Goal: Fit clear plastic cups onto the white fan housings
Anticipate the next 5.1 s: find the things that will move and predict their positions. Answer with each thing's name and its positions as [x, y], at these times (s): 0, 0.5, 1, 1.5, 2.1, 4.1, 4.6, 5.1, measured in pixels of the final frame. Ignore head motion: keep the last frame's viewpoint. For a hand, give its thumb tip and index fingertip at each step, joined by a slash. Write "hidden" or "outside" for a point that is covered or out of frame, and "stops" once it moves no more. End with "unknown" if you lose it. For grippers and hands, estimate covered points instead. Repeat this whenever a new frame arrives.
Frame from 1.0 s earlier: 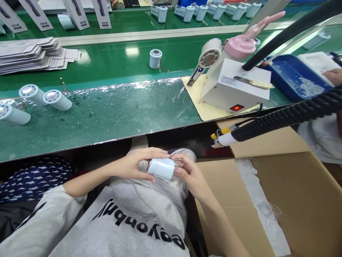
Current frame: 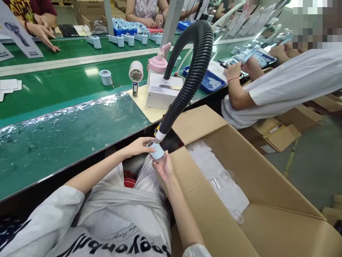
white fan housing: [156, 150] [149, 158] [149, 160] [150, 166] [145, 176] hidden [77, 84] [77, 84]
clear plastic cup: [160, 157] [161, 162] [163, 164] [156, 168] [151, 177] hidden [78, 87] [78, 87]
left hand: [158, 154]/[159, 143] [147, 167]/[148, 154] [146, 169]/[153, 166] [147, 181]/[156, 153] [140, 190]/[150, 164] unknown
right hand: [163, 145]/[157, 150] [160, 149]/[156, 156] [162, 150]/[158, 160] [157, 156]/[153, 161] [151, 157]/[146, 181] [217, 168]/[220, 168] unknown

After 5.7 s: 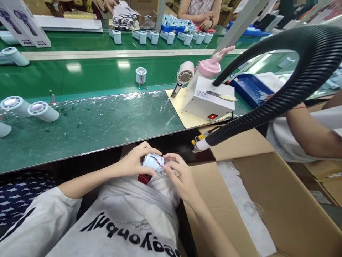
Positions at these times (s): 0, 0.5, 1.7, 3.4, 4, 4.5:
white fan housing: [153, 163] [153, 167] [154, 173] [135, 166] [147, 172] [148, 168]
clear plastic cup: hidden hidden hidden hidden [164, 162] [161, 174]
left hand: [159, 177]/[161, 157] [153, 179]/[159, 156] [151, 189]/[163, 162] [137, 156]/[138, 157] [153, 171]/[153, 168] [150, 182]/[157, 162]
right hand: [163, 167]/[162, 175] [158, 180]/[158, 166] [164, 180]/[162, 167] unknown

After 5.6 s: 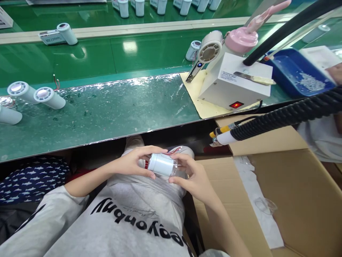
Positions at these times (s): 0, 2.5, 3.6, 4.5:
white fan housing: [161, 165] [153, 159] [150, 160] [186, 152]
clear plastic cup: hidden [255, 172] [181, 166] [200, 163]
left hand: [157, 181]/[170, 153] [152, 155]/[157, 154] [157, 147]/[155, 154] [197, 144]/[192, 147]
right hand: [166, 178]/[168, 158] [265, 163]/[255, 169] [181, 170]/[170, 159] [200, 168]/[201, 153]

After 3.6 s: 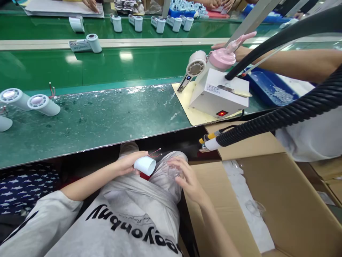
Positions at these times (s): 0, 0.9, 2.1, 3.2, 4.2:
white fan housing: [145, 166] [179, 158] [163, 171] [164, 179] [164, 178]
clear plastic cup: [174, 171] [193, 168] [175, 176] [173, 182] [170, 180]
left hand: [152, 153]/[149, 160] [188, 149]/[184, 153] [162, 187]/[169, 159] [157, 194]/[173, 167] [162, 192]/[171, 164]
right hand: [174, 175]/[164, 165] [192, 173]/[193, 158] [167, 185]/[169, 170] [178, 177]/[171, 171] [169, 190]/[168, 178]

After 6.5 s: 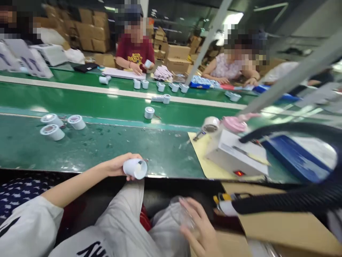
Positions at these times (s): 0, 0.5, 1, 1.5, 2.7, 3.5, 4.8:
white fan housing: [135, 168] [162, 201] [163, 207] [164, 215] [163, 221] [165, 220] [152, 114]
clear plastic cup: hidden [177, 216] [174, 217] [180, 226] [172, 228] [170, 226] [151, 116]
left hand: [139, 155]/[140, 164] [165, 214]/[168, 196] [163, 225]/[170, 195] [156, 237]/[175, 205] [154, 238]/[175, 211] [155, 233]/[174, 201] [97, 114]/[92, 110]

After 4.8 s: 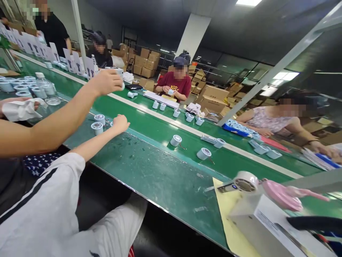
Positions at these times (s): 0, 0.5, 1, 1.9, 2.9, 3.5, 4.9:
white fan housing: [114, 124] [123, 146] [152, 233] [157, 242] outside outside [161, 245]
left hand: [133, 125]/[131, 120] [128, 146]/[125, 145] [165, 218]/[159, 225] outside/[166, 248] outside unknown

